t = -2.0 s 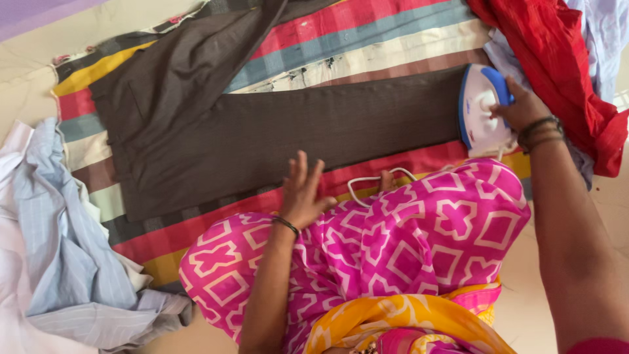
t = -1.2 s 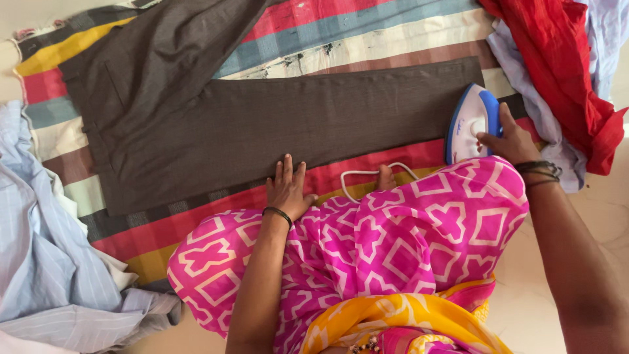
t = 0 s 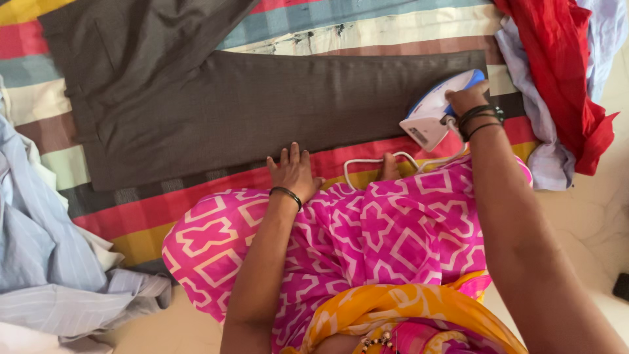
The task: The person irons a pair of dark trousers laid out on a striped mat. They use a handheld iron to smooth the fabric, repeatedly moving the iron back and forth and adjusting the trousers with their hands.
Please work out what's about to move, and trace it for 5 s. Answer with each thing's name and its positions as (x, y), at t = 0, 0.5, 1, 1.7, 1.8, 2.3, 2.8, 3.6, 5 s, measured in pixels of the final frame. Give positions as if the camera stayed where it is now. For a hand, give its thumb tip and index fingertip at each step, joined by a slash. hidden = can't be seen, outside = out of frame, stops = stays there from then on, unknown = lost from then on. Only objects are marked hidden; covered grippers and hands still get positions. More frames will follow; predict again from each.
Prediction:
blue and white iron: (441, 107) (451, 87) (432, 86) (359, 125) (364, 114) (391, 75) (332, 115) (331, 75) (283, 99)
left hand: (323, 181)/(304, 150) (320, 175)/(303, 141) (315, 173)/(298, 148) (307, 169)/(287, 145) (299, 167)/(278, 140) (260, 144)/(241, 121) (263, 141)/(247, 121) (260, 139)/(245, 122) (255, 138)/(234, 123)
right hand: (447, 97)/(480, 83) (472, 58)/(497, 50) (452, 57)/(486, 54) (358, 110)/(396, 91) (366, 99)/(403, 80) (400, 46)/(442, 41) (328, 94)/(370, 77) (328, 53)/(372, 35) (279, 102)/(269, 55)

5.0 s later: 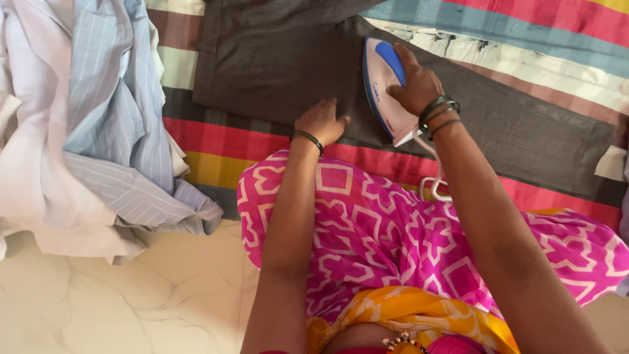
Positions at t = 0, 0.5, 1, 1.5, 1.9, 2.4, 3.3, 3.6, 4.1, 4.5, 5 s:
blue and white iron: (391, 90) (363, 107) (367, 64) (341, 110) (334, 70) (328, 115) (276, 81) (343, 124) (327, 132) (257, 113) (220, 90)
left hand: (349, 117)/(332, 96) (343, 116)/(328, 96) (348, 117)/(332, 96) (259, 59)/(257, 54) (228, 75)/(232, 68) (195, 92)/(198, 77) (168, 88)/(179, 77) (165, 88)/(173, 78) (155, 102)/(161, 87) (153, 113)/(152, 105) (143, 122)/(141, 107)
right hand: (387, 92)/(399, 44) (368, 109)/(365, 68) (371, 59)/(372, 15) (347, 109)/(334, 72) (337, 63)/(332, 20) (334, 118)/(312, 83) (284, 79)/(254, 36) (350, 131)/(326, 93) (340, 139)/(316, 112) (266, 112)/(238, 85) (222, 92)/(195, 60)

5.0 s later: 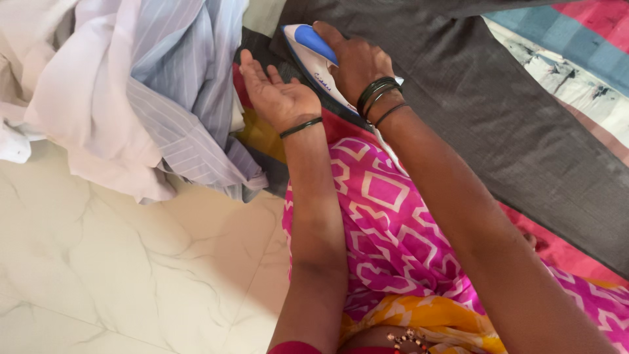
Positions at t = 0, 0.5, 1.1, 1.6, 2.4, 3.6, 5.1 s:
blue and white iron: (327, 64) (324, 66) (334, 65) (360, 60) (469, 157) (502, 151) (548, 208)
left hand: (242, 71)/(241, 55) (247, 60)/(251, 44) (292, 48)/(286, 43) (290, 49)/(289, 44) (299, 45)/(278, 29) (417, 127)/(425, 75) (440, 168)/(453, 121)
right hand: (328, 67)/(317, 24) (322, 66)/(321, 15) (336, 64)/(339, 19) (364, 54)/(369, 15) (475, 152)/(496, 120) (514, 144)/(545, 120) (566, 198)/(595, 189)

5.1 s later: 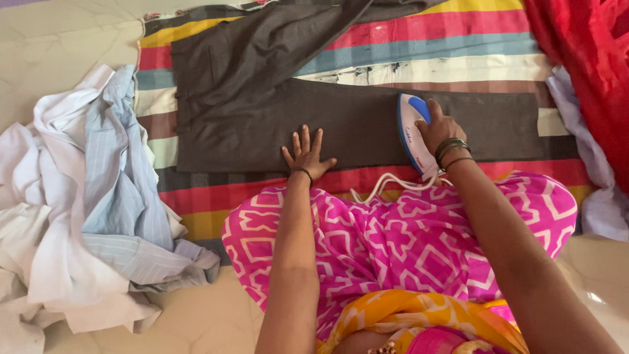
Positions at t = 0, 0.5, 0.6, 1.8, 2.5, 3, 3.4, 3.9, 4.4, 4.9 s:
blue and white iron: (418, 135) (427, 108) (431, 110) (498, 121) (516, 124) (535, 118) (543, 141) (549, 161) (558, 171) (628, 152)
right hand: (418, 121)/(430, 102) (424, 97)/(437, 79) (428, 100)/(440, 82) (496, 116)/(522, 99) (518, 118)/(547, 100) (541, 111)/(573, 103) (542, 141)/(579, 132) (546, 174)/(576, 170) (557, 194)/(581, 189) (604, 179)/outside

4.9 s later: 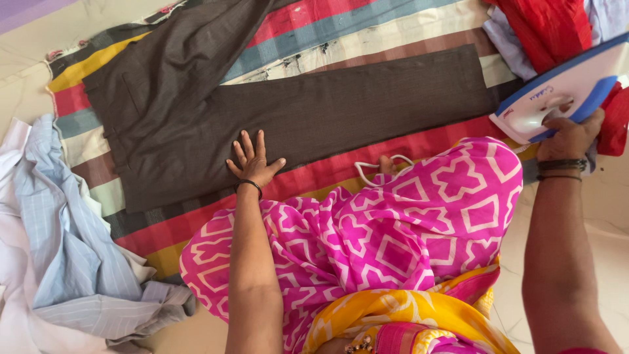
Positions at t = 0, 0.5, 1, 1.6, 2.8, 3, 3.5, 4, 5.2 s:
blue and white iron: (560, 96) (553, 127) (535, 138) (454, 148) stops
dark trousers: (229, 109) (229, 109) (229, 109) (225, 113) (220, 111) (210, 109) (201, 112) (179, 122) (172, 142)
left hand: (286, 162)/(259, 131) (285, 164)/(258, 132) (285, 165)/(259, 134) (282, 166)/(257, 135) (272, 160)/(248, 137) (235, 152)/(203, 134) (162, 167)/(141, 164) (119, 189)/(100, 192) (93, 236)/(99, 236)
right hand: (551, 122)/(580, 99) (535, 153)/(565, 123) (507, 160)/(514, 146) (469, 96)/(479, 91) (376, 108)/(388, 85) (300, 127)/(300, 100) (288, 123)/(288, 93) (234, 144)/(223, 109) (217, 208)/(201, 189)

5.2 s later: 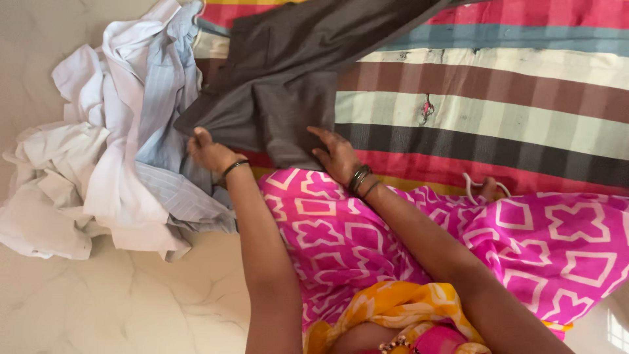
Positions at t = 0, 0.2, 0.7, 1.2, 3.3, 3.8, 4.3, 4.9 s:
dark trousers: (300, 74) (303, 76) (318, 71) (324, 60) (341, 98) (351, 58) stops
left hand: (199, 130)/(202, 132) (205, 151)/(202, 155) (275, 110)/(267, 99) (368, 122)/(357, 89) (230, 61)/(213, 56) (286, 44)/(249, 15) (278, 61)/(257, 40) (270, 57)/(245, 41)
right hand: (315, 152)/(311, 128) (311, 174)/(304, 158) (432, 91)/(429, 81) outside unknown

